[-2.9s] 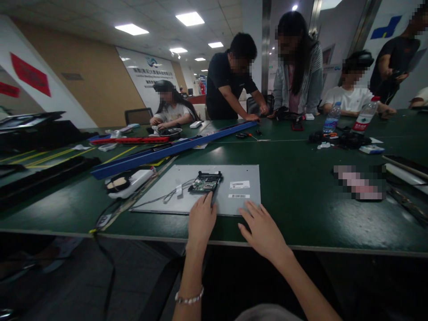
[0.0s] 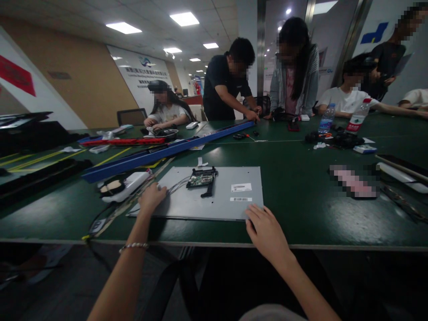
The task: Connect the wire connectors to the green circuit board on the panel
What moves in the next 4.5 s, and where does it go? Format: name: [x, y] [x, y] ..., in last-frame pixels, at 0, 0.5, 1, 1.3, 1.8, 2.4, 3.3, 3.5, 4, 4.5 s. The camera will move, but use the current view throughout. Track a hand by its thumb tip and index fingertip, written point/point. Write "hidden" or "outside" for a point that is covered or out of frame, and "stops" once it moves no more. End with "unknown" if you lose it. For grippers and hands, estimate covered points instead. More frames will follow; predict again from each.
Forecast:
gray metal display panel: [203, 193] [210, 194] [223, 197] [236, 200] [253, 202] [261, 203] [265, 203] stops
green circuit board in black bracket with wires: [202, 179] [202, 179] [202, 179] [202, 179] [202, 179] [202, 179] [267, 187] [264, 184] [258, 186] [263, 191]
right hand: [249, 221]/[243, 212] [264, 213]/[259, 203] [274, 213]/[270, 203] [288, 217]/[285, 205] [308, 217]/[307, 205] [272, 209]/[266, 197] [282, 215]/[278, 195] [280, 209]/[274, 182] [266, 203]/[259, 174] [270, 202]/[263, 175]

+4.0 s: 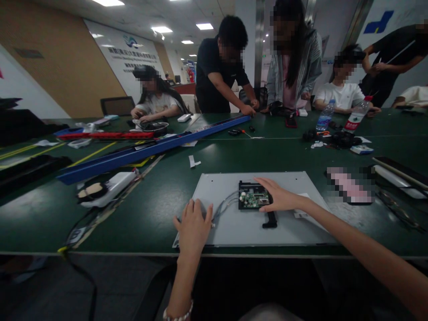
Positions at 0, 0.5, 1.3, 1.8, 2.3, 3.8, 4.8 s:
green circuit board in black bracket with wires: [255, 197] [261, 206] [263, 207] [262, 203] stops
short gray tape strip: [197, 164] [197, 164] [197, 164] [199, 162] [200, 165] [262, 180] [264, 182]
left hand: [210, 208]/[201, 201] [212, 207]/[203, 202] [206, 186]/[202, 175] [196, 165]/[197, 166] [200, 165]/[194, 167] [260, 184]/[266, 185] [263, 184]/[267, 185]
right hand: [262, 211]/[255, 179] [266, 210]/[260, 180] [269, 198]/[262, 180] [270, 194]/[265, 175] [269, 194]/[264, 175] [273, 186]/[265, 175] [274, 183]/[265, 181]

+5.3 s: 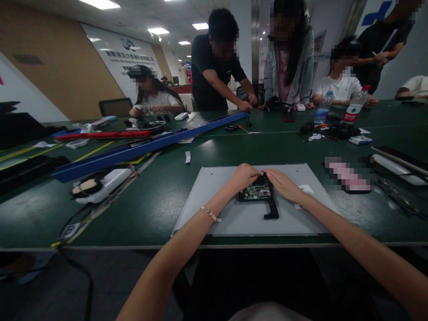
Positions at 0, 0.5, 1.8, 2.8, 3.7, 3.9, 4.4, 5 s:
long gray tape strip: [188, 157] [188, 157] [188, 155] [187, 154] [227, 152] [222, 165] [228, 188] [222, 193]
left hand: [258, 176]/[261, 179] [259, 175]/[261, 177] [191, 164]/[196, 163] [187, 164]/[190, 161] [214, 155]/[216, 154] [220, 168]/[223, 167] [219, 180]/[221, 180] [213, 184]/[218, 189]
right hand: [268, 174]/[259, 173] [267, 175]/[260, 172] [267, 177]/[260, 172] [266, 175]/[260, 169] [263, 175]/[259, 160] [250, 188]/[241, 166] [242, 190]/[237, 193] [236, 201]/[232, 202]

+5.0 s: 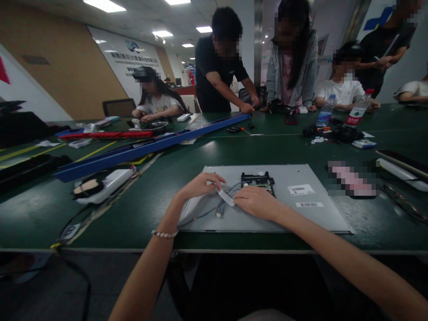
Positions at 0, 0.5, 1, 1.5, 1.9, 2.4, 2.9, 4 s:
gray metal display panel: [259, 199] [259, 199] [259, 199] [259, 199] [259, 199] [259, 199] [260, 199] [215, 196]
green circuit board in black bracket with wires: [257, 185] [257, 185] [257, 185] [257, 185] [257, 185] [257, 185] [257, 185] [213, 188]
long gray tape strip: [225, 196] [229, 202] [229, 202] [231, 203] [232, 203] [230, 201] stops
left hand: [215, 186]/[220, 191] [226, 197]/[227, 196] [228, 199]/[228, 196] [226, 198]/[227, 193] [225, 200]/[227, 198] [234, 204]/[228, 199] [232, 201]/[230, 191] [221, 201]/[223, 192]
right hand: [238, 204]/[235, 205] [237, 206]/[237, 207] [238, 217]/[233, 215] [242, 222]/[238, 220] [242, 233]/[236, 219] [255, 232]/[247, 214] [316, 202]/[309, 187] [256, 201]/[251, 186]

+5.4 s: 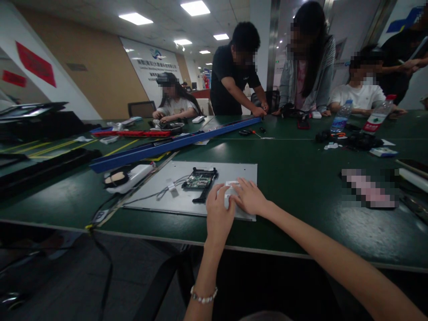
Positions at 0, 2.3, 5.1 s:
gray metal display panel: [199, 189] [200, 188] [238, 204]
green circuit board in black bracket with wires: [200, 181] [196, 171] [251, 182]
short gray tape strip: [211, 169] [204, 160] [203, 158]
left hand: [230, 197]/[230, 187] [200, 159]/[205, 156] unknown
right hand: [233, 196]/[232, 184] [233, 196]/[233, 184] [287, 195]/[286, 181]

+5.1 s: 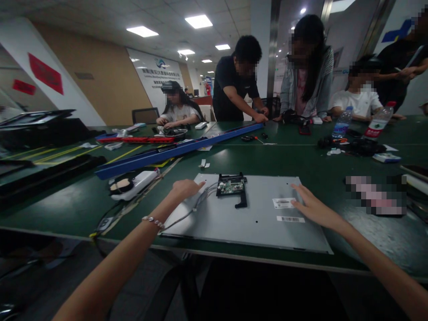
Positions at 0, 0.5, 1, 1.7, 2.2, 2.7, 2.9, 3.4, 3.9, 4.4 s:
gray metal display panel: [245, 210] [271, 214] [279, 213] stops
green circuit board in black bracket with wires: [231, 187] [231, 187] [231, 187] [269, 192] [279, 201] stops
long gray tape strip: [203, 163] [203, 163] [203, 163] [203, 163] [203, 163] [203, 163] [203, 161] [204, 158] [232, 177] hidden
right hand: [293, 202]/[292, 187] [313, 207]/[310, 195] [324, 206]/[320, 193] [298, 201]/[295, 187] [293, 211]/[288, 185] [293, 214]/[285, 193] [294, 212]/[286, 193] [293, 211]/[285, 191] [295, 211]/[286, 192] [292, 202]/[286, 183]

